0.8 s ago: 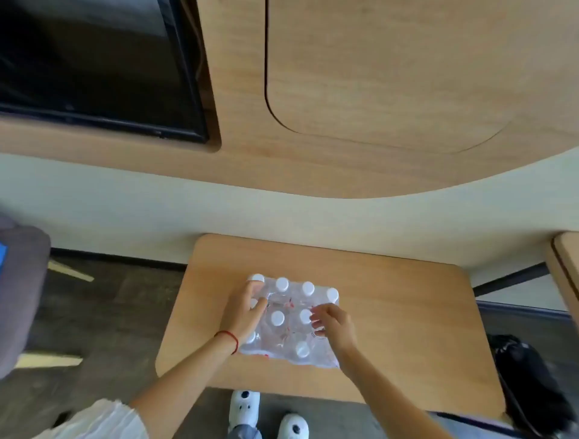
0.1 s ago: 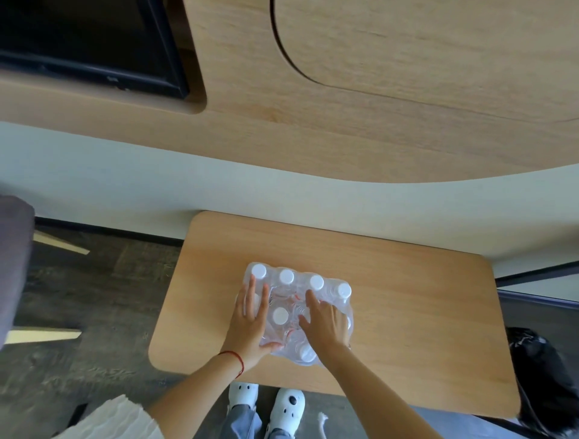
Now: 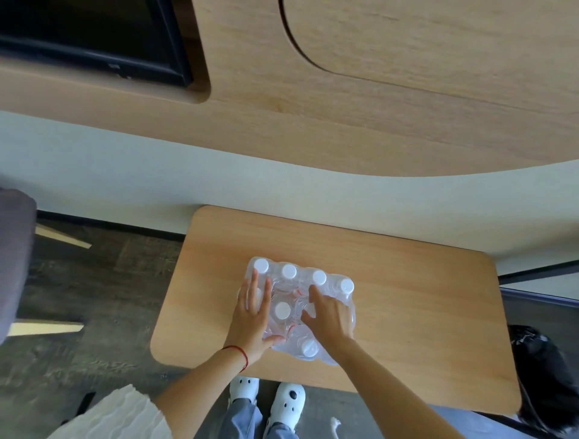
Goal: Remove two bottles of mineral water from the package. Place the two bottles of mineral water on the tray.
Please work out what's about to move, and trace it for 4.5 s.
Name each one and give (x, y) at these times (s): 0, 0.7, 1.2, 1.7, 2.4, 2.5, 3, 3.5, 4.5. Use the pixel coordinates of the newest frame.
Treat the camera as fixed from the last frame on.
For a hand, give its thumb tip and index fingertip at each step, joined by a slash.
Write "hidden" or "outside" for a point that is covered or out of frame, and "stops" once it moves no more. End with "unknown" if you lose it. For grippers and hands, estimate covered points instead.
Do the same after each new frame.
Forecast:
clear water bottle with white cap and red-white label: (320, 322) (325, 322) (266, 299) (250, 298) (270, 293) (289, 293) outside hidden hidden
clear water bottle with white cap and red-white label: (281, 319) (281, 319) (282, 318) (283, 317) (376, 301) (417, 312) outside hidden hidden
left hand: (287, 335)/(266, 276) (318, 348)/(308, 265) (286, 319)/(275, 273) (268, 314)/(258, 270) (305, 315)/(300, 265) (330, 310)/(329, 268) outside unknown
right hand: (303, 304)/(310, 291) (325, 303)/(345, 293) (303, 288)/(301, 282) (278, 319)/(278, 293) (430, 271)/(414, 266) (506, 245)/(463, 247) unknown

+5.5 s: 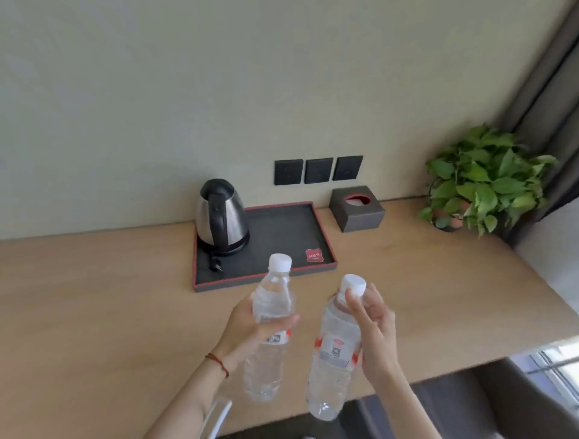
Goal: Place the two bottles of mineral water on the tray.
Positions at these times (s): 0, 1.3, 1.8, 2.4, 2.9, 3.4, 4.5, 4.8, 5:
clear water bottle with white cap and red-white label: (271, 329) (286, 280) (285, 279) (286, 285) (285, 288) (287, 287) (281, 211) (276, 190) (279, 189)
clear water bottle with white cap and red-white label: (337, 348) (327, 271) (326, 274) (327, 272) (324, 230) (297, 190) stops
left hand: (298, 320)/(289, 302) (298, 284)/(283, 246) (291, 267)/(292, 252) (317, 258)/(297, 254) (300, 265)/(291, 264) (298, 264)/(287, 262) (282, 200)/(283, 191) (272, 179)/(279, 175) (275, 176)/(283, 173)
right hand: (345, 292)/(334, 302) (321, 255)/(326, 249) (321, 247)/(332, 243) (324, 246)/(336, 241) (330, 207)/(333, 202) (300, 171)/(297, 167) (306, 167)/(300, 165) stops

